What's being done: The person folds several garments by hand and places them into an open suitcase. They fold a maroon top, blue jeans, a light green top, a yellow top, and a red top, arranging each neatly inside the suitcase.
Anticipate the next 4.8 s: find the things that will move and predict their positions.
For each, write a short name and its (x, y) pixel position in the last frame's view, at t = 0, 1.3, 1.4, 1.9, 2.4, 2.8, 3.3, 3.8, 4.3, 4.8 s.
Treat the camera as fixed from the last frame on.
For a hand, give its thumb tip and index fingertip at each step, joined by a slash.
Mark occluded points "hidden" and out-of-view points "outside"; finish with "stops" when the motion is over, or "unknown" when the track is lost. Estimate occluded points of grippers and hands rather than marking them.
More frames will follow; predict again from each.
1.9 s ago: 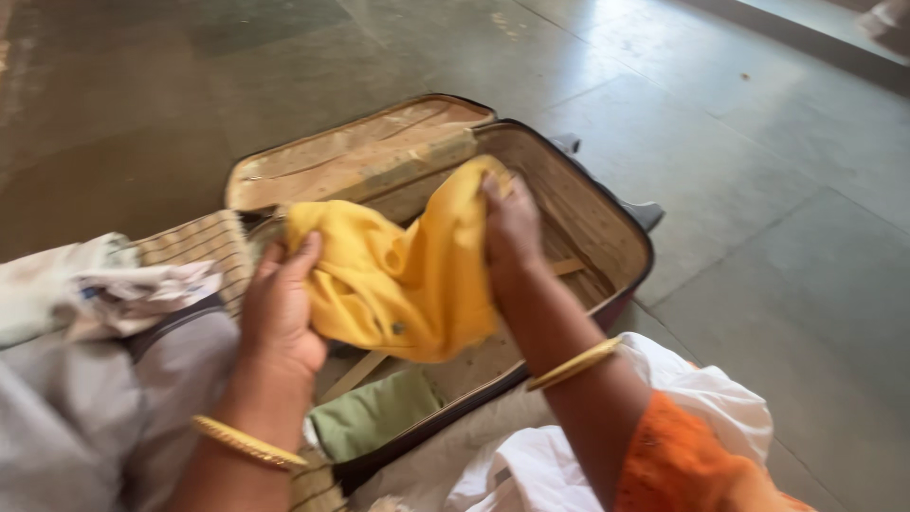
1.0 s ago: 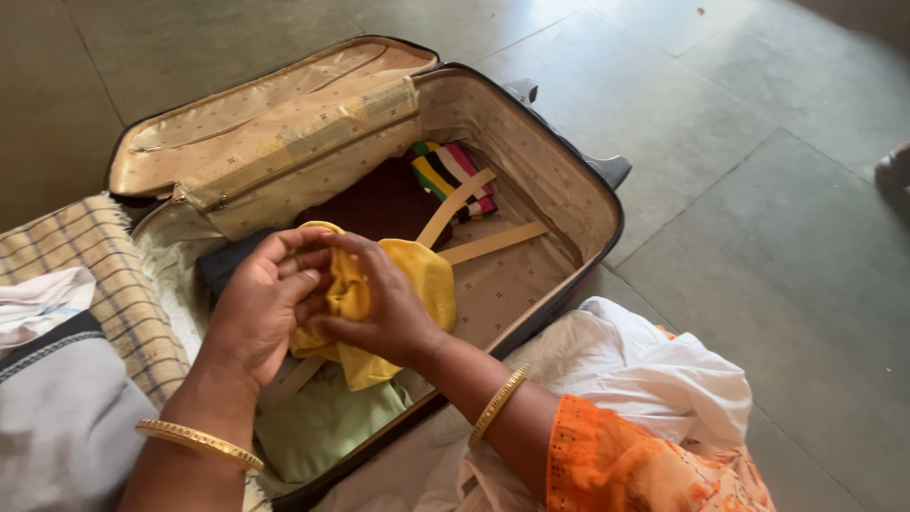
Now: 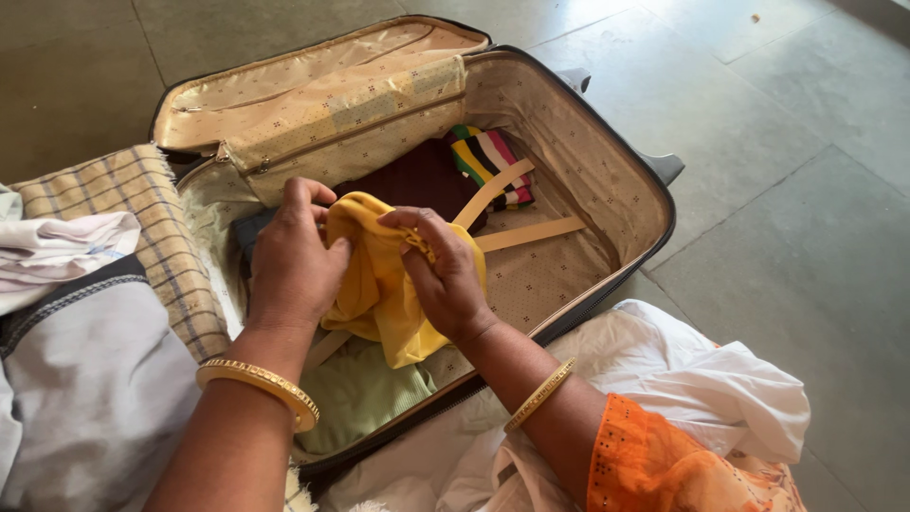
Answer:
yellow top: (384, 277) (398, 289) (396, 287) (385, 279) (430, 227) (405, 260) (389, 261) (380, 262) (371, 254) (406, 207)
left hand: (346, 236)/(328, 200) (368, 282)/(372, 258) (367, 276)/(371, 259) (367, 218)/(364, 201) (356, 202)/(347, 191) (293, 189)/(287, 165) (332, 199)/(312, 178) (359, 223)/(361, 197) (342, 223)/(341, 214) (364, 219)/(359, 179)
right hand: (409, 246)/(386, 220) (447, 244)/(430, 241) (449, 244)/(431, 240) (389, 252)/(401, 228) (451, 136)/(464, 113) (432, 236)/(394, 209) (400, 248)/(393, 175) (356, 272)/(399, 156) (357, 277)/(403, 157) (337, 281)/(357, 110)

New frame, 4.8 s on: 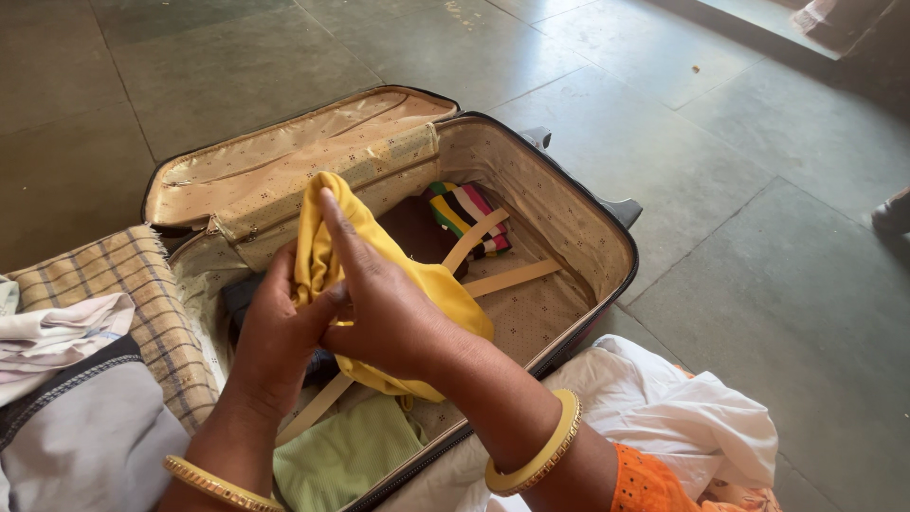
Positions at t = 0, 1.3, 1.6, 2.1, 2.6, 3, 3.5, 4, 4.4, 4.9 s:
yellow top: (377, 263) (283, 245) (287, 242) (292, 243) (329, 270) (341, 263) (324, 277) (329, 302) (327, 295) (334, 281)
left hand: (339, 278)/(333, 240) (228, 260)/(238, 202) (234, 260)/(239, 198) (234, 260)/(243, 197) (268, 277)/(275, 242) (286, 274)/(267, 245) (270, 249)/(314, 246) (290, 256)/(338, 269) (288, 279)/(315, 274) (281, 268)/(326, 260)
right hand: (317, 336)/(329, 185) (305, 341)/(370, 236) (319, 314)/(350, 238) (317, 312)/(359, 234) (369, 266)/(356, 237) (359, 264)/(372, 207) (311, 297)/(327, 215) (320, 324)/(322, 233) (319, 341)/(335, 233) (384, 250)/(363, 238)

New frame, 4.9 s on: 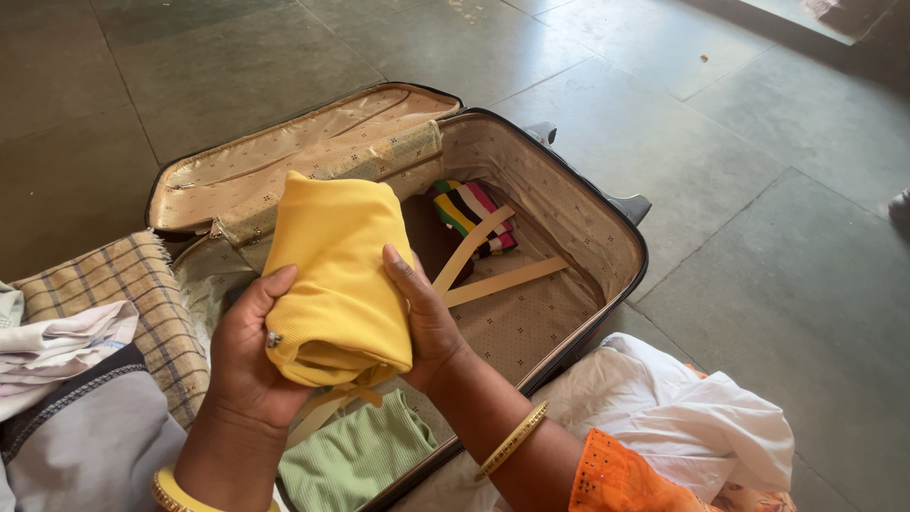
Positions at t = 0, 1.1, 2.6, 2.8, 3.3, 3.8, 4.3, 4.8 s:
yellow top: (338, 282) (347, 287) (310, 310) (308, 313) (316, 319) (325, 323) (365, 368) (373, 344)
beige suitcase straps with buckle: (446, 292) (446, 292) (414, 310) (412, 312) (413, 308) (400, 303) (410, 261) (419, 258)
left hand: (285, 270)/(331, 261) (345, 301)/(352, 283) (295, 313)/(282, 285) (293, 313)/(280, 282) (299, 311)/(283, 286) (309, 319)/(298, 293) (357, 350)/(354, 320) (366, 339)/(346, 316)
right hand: (389, 250)/(367, 237) (374, 280)/(358, 278) (365, 327)/(362, 342) (366, 312)/(351, 330) (391, 311)/(400, 329) (399, 288)/(388, 302) (384, 264)/(364, 279) (384, 269)/(357, 281)

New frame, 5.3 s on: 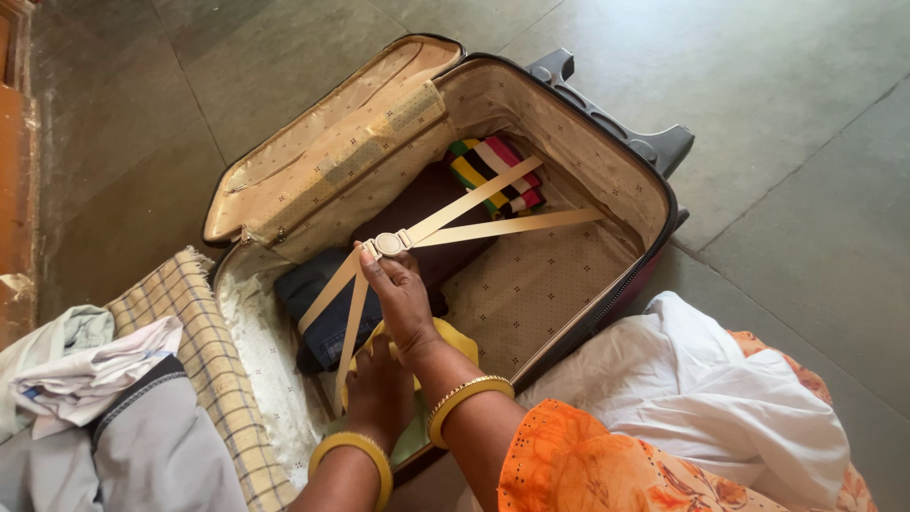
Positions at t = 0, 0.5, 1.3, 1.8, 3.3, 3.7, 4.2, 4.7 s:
yellow top: (412, 356) (387, 368) (357, 381) (363, 377) (390, 374) (384, 379) (393, 365) (396, 365)
beige suitcase straps with buckle: (388, 245) (401, 253) (401, 250) (399, 251) (423, 281) (419, 277) (429, 282) (420, 283)
left hand: (406, 384)/(399, 343) (371, 369)/(375, 341) (391, 383)/(381, 343) (394, 376)/(376, 369) (363, 345)/(352, 326) (371, 330)/(363, 334) (376, 361)/(375, 325) (348, 327)/(347, 321)
right hand: (363, 253)/(352, 251) (351, 276)/(364, 266) (352, 273)/(372, 262) (352, 271)/(361, 263) (402, 362)/(408, 351) (397, 367)/(403, 354) (415, 349)/(425, 333) (417, 325)/(432, 317)

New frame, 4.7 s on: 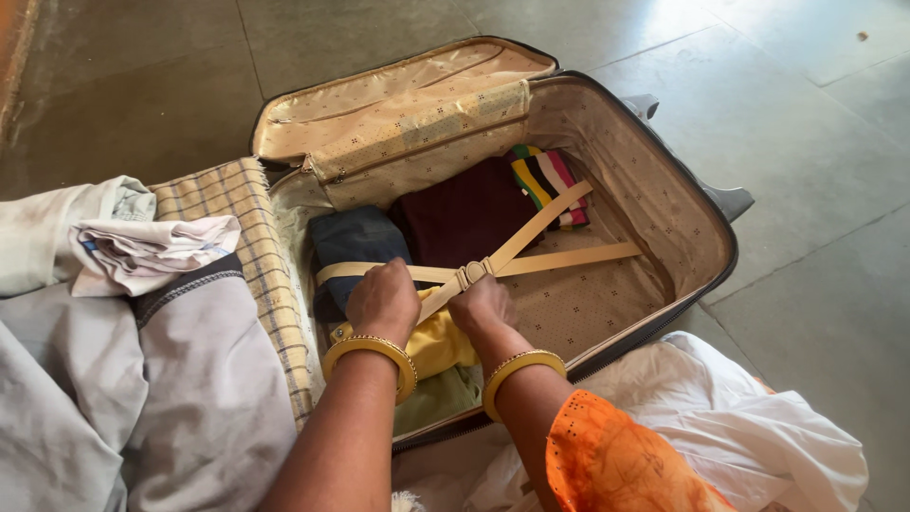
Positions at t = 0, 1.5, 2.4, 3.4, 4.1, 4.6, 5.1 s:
yellow top: (431, 344) (413, 372) stops
red top with yellow panel: hidden hidden hidden outside hidden hidden (359, 219)
beige suitcase straps with buckle: (473, 272) (498, 273) stops
left hand: (405, 293)/(401, 287) (389, 275)/(405, 267) outside outside unknown
right hand: (457, 311)/(471, 308) (426, 271)/(416, 265) (32, 302)/outside unknown

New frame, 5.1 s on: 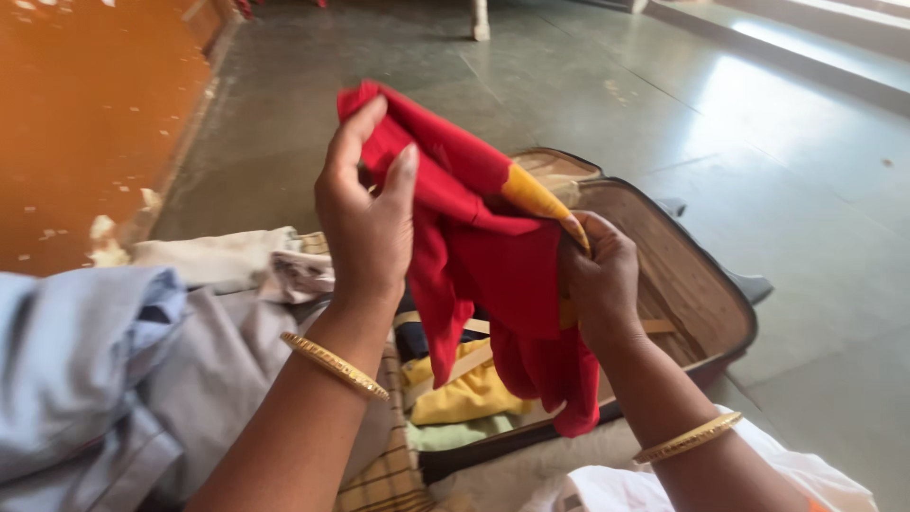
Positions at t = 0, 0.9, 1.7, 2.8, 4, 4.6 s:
red top with yellow panel: (483, 249) (501, 287) (526, 299) (474, 318) (523, 329) (528, 328)
left hand: (407, 148)/(380, 102) (475, 276)/(467, 226) (492, 290)/(496, 278) (362, 261)/(363, 247) (503, 298)/(501, 289) (477, 289)/(483, 279)
right hand: (558, 229)/(544, 222) (497, 305)/(505, 292) (512, 302)/(517, 286) (493, 311)/(509, 307) (493, 320)/(508, 286) (528, 304)/(535, 289)

